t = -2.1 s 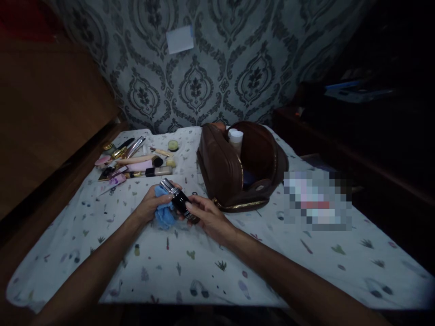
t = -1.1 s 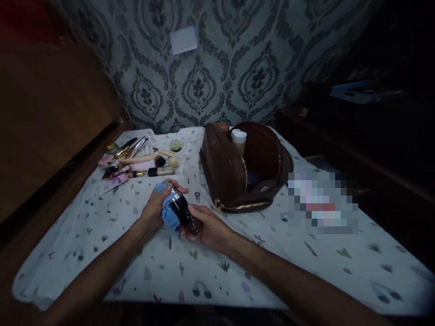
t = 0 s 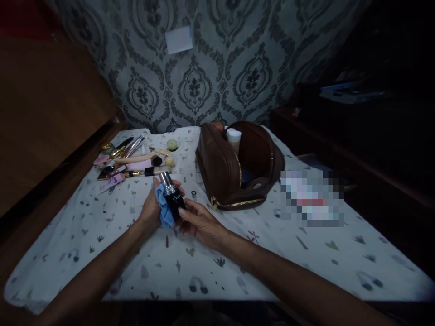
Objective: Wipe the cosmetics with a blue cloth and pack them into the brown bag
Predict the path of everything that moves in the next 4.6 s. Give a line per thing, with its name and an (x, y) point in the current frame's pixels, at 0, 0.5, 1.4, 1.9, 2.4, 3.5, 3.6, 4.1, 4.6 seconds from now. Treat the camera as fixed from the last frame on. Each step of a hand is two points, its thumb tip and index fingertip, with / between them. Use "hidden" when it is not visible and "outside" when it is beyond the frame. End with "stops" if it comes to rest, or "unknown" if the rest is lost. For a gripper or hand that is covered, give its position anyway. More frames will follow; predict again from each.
dark bottle with silver cap: (173, 197) (176, 202) (178, 213) (184, 207) (185, 200) (284, 124) (287, 118) (245, 144) (240, 149)
blue cloth: (164, 208) (166, 208) (164, 218) (162, 228) (170, 216) (218, 165) (216, 167) (212, 169) (212, 169)
left hand: (160, 175)/(178, 184) (178, 188)/(181, 198) (179, 192)/(187, 208) (180, 225)/(188, 218) (187, 189)/(178, 205) (231, 157)/(236, 154) (228, 159)/(235, 157) (224, 162)/(231, 158) (225, 163)/(231, 158)
right hand: (178, 209)/(176, 207) (182, 203)/(186, 194) (183, 205)/(181, 197) (190, 198)/(194, 193) (192, 204)/(196, 192) (317, 101)/(311, 106) (307, 102)/(309, 103) (253, 139)/(249, 137) (249, 144)/(240, 144)

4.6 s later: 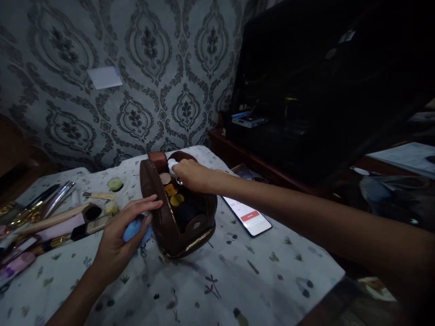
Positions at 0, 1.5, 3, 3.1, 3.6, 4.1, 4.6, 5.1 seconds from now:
blue cloth: (135, 231) (119, 258) hidden hidden hidden (17, 271) (33, 268) (46, 269)
left hand: (151, 216)/(160, 206) (132, 243)/(142, 230) (74, 215)/(82, 208) (79, 215)/(88, 206) (15, 256)/(31, 246) (28, 259)/(36, 254) (90, 222)/(95, 211) (96, 223)/(97, 211)
right hand: (183, 178)/(176, 178) outside (102, 301)/(99, 312) (102, 301)/(99, 312) (103, 301)/(99, 315) (110, 302)/(98, 314) (112, 305)/(100, 313) (110, 305)/(101, 308)

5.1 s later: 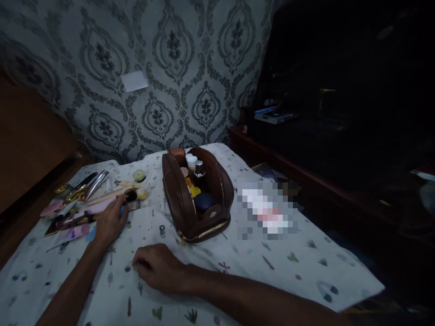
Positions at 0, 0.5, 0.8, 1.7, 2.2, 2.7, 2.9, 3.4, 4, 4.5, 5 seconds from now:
left hand: (126, 205)/(127, 195) (128, 206)/(129, 200) (128, 206)/(130, 200) (129, 206)/(130, 201) (129, 207)/(130, 201) (129, 207)/(131, 201) (130, 206)/(131, 201) (128, 206)/(131, 201) (94, 198)/(101, 195) (118, 209)/(124, 202) (120, 208)/(123, 205)
right hand: (137, 268)/(131, 270) (137, 269)/(130, 270) (136, 268)/(130, 267) (204, 212)/(198, 202) (190, 210)/(191, 198) (192, 184)/(191, 180) (193, 190)/(194, 188) (195, 203)/(192, 198) (161, 203)/(172, 213) (137, 248)/(139, 258) (137, 248)/(141, 257)

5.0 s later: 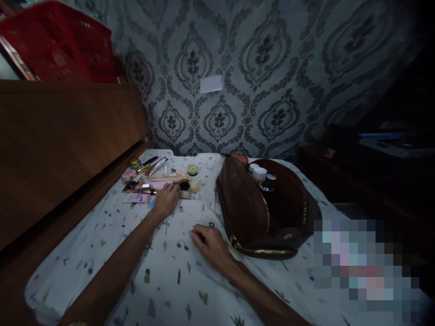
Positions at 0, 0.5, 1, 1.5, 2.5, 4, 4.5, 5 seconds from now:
blue cloth: (152, 203) (152, 204) (160, 204) (162, 232) hidden (132, 185) (128, 188) (154, 220)
beige foundation bottle with black cap: (184, 195) (184, 195) (177, 204) (177, 220) (197, 215) (197, 215) (199, 210) (200, 210)
square gold and black compact: (130, 186) (130, 186) (130, 186) (130, 186) (130, 186) (136, 184) (138, 184) (166, 208)
left hand: (177, 192)/(179, 191) (178, 193)/(179, 192) (180, 195)/(178, 196) (191, 209)/(189, 201) (175, 194)/(179, 191) (141, 186)/(131, 182) (135, 184)/(131, 180) (166, 216)/(162, 215)
right hand: (192, 233)/(194, 243) (191, 234)/(194, 245) (192, 235)/(192, 244) (188, 241)/(189, 223) (202, 231)/(198, 212) (201, 234)/(196, 215) (206, 229)/(198, 211) (203, 230)/(196, 222)

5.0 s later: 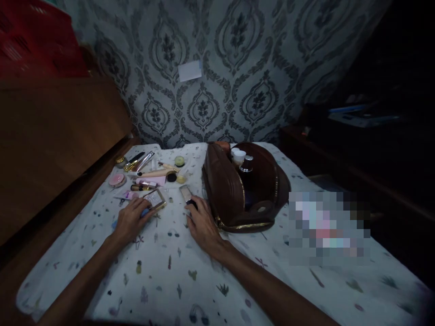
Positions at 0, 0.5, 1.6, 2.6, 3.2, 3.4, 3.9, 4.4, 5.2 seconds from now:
blue cloth: (143, 213) (148, 209) (154, 223) (162, 213) (172, 219) (175, 220) (166, 213) (182, 212) (170, 216)
square gold and black compact: (154, 200) (159, 203) hidden (176, 222) (180, 223) (182, 221) (177, 224) (192, 224) (185, 217)
left hand: (154, 208)/(151, 207) (159, 200)/(154, 191) (200, 224)/(201, 214) (165, 198)/(165, 202) (179, 215)/(182, 205) (182, 220)/(182, 201) (171, 203)/(172, 212) (186, 205)/(190, 202) (179, 196)/(177, 195)
right hand: (191, 216)/(183, 209) (182, 225)/(176, 219) (180, 238)/(178, 231) (179, 233)/(187, 230) (188, 221)/(180, 208) (189, 220)/(181, 207) (177, 233)/(177, 217) (185, 228)/(185, 225) (185, 227)/(180, 213)

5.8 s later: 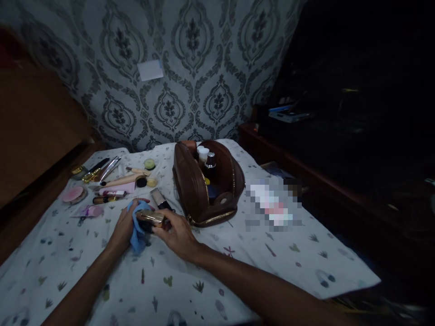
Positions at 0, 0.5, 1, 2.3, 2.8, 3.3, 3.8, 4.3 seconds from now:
blue cloth: (138, 228) (136, 228) (137, 222) (145, 223) (136, 228) (137, 230) (152, 209) (132, 226)
square gold and black compact: (150, 220) (151, 215) (154, 214) (159, 209) (154, 209) (152, 209) (159, 212) (151, 210)
left hand: (140, 199)/(148, 202) (140, 200)/(144, 205) (142, 203)/(145, 198) (155, 224)/(148, 190) (141, 208)/(143, 204) (140, 206)/(146, 195) (153, 217)/(161, 201) (136, 208)/(144, 201)
right hand: (154, 229)/(151, 216) (155, 223)/(156, 216) (156, 215)/(159, 215) (164, 203)/(165, 196) (165, 201)/(164, 201) (160, 207)/(159, 197) (163, 205)/(159, 202) (162, 207)/(160, 202)

